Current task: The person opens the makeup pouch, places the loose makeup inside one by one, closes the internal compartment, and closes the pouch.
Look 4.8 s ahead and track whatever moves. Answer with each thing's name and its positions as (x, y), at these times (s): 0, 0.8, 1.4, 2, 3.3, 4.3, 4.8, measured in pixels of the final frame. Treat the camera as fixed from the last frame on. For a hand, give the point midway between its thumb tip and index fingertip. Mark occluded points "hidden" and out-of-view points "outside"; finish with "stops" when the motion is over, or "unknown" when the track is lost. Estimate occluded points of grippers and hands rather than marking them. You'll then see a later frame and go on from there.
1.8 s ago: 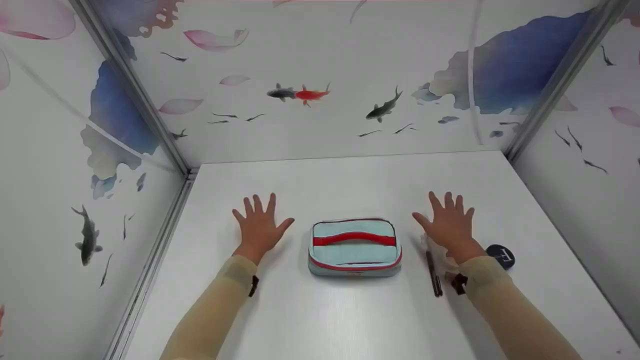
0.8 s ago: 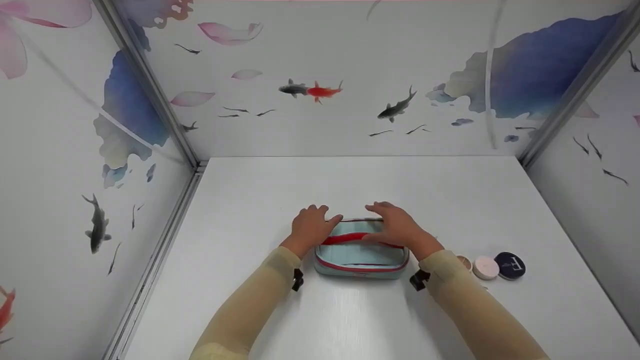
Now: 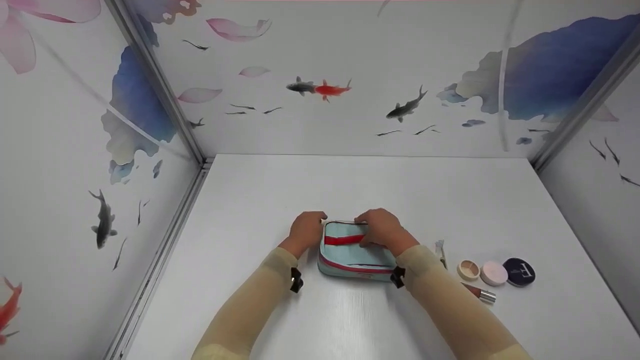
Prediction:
left hand: (329, 221) (332, 221) (330, 222) (329, 224) (322, 233) (320, 242) (320, 247)

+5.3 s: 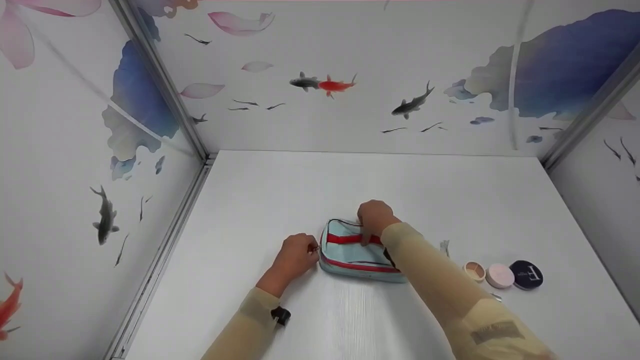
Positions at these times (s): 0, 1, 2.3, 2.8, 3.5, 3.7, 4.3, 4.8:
left hand: (322, 251) (327, 266) (337, 275) (339, 275) (349, 278) (352, 279) (363, 282) (373, 285)

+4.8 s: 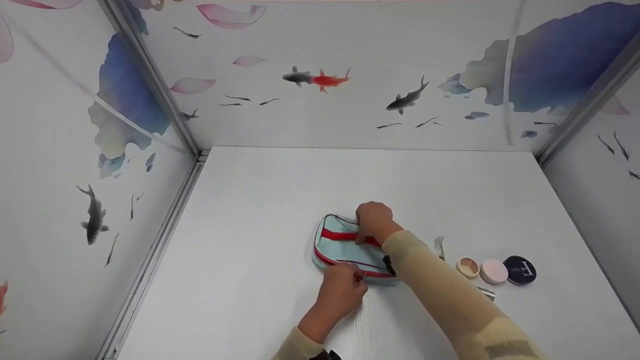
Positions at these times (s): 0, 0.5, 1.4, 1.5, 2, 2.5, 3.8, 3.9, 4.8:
left hand: (367, 282) (374, 284) (348, 251) (349, 244) (372, 229) (373, 228) (361, 232) stops
right hand: (361, 235) (361, 235) (369, 221) (375, 221) (392, 240) (390, 268) (378, 288) (376, 288) (375, 284)

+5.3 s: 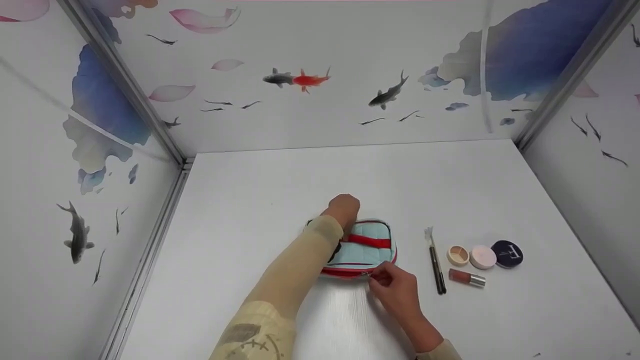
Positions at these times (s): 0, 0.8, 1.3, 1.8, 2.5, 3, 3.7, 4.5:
left hand: (352, 225) (362, 213) (355, 220) (358, 218) (359, 219) (358, 226) (361, 221) (356, 227)
right hand: (376, 276) (385, 275) (392, 274) (402, 273) (408, 268) (411, 265) (410, 255) (406, 246)

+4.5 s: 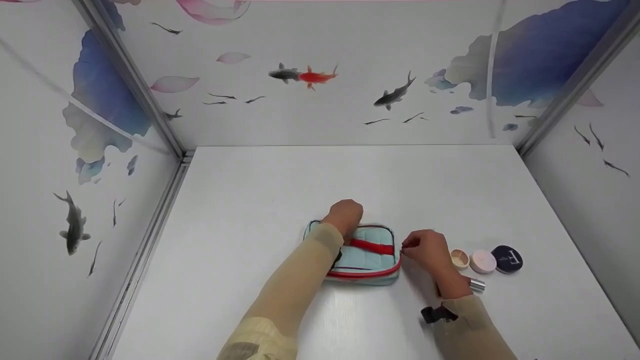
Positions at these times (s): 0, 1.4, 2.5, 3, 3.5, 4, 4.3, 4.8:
left hand: (357, 227) (361, 223) (362, 222) (364, 221) (360, 222) (357, 232) (355, 230) (338, 226)
right hand: (407, 248) (400, 233) (392, 226) (385, 222) (386, 222) (396, 236) (395, 240) (397, 241)

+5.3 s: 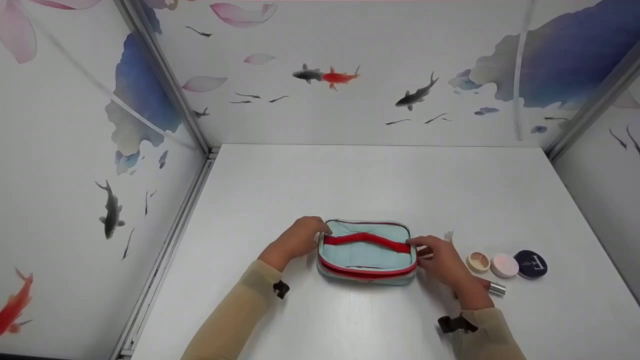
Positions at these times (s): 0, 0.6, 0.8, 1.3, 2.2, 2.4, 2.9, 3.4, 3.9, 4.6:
dark-handled makeup brush: (450, 239) (450, 239) (450, 239) (450, 239) (450, 239) (450, 239) (450, 239) (450, 239) (470, 262) (469, 258)
left hand: (329, 237) (329, 248) (329, 243) (328, 215) (325, 212) (324, 210) (346, 204) (356, 199) (354, 206) (355, 206)
right hand: (415, 250) (419, 254) (420, 249) (416, 254) (415, 271) (413, 271) (435, 257) (459, 257) (460, 266) (454, 272)

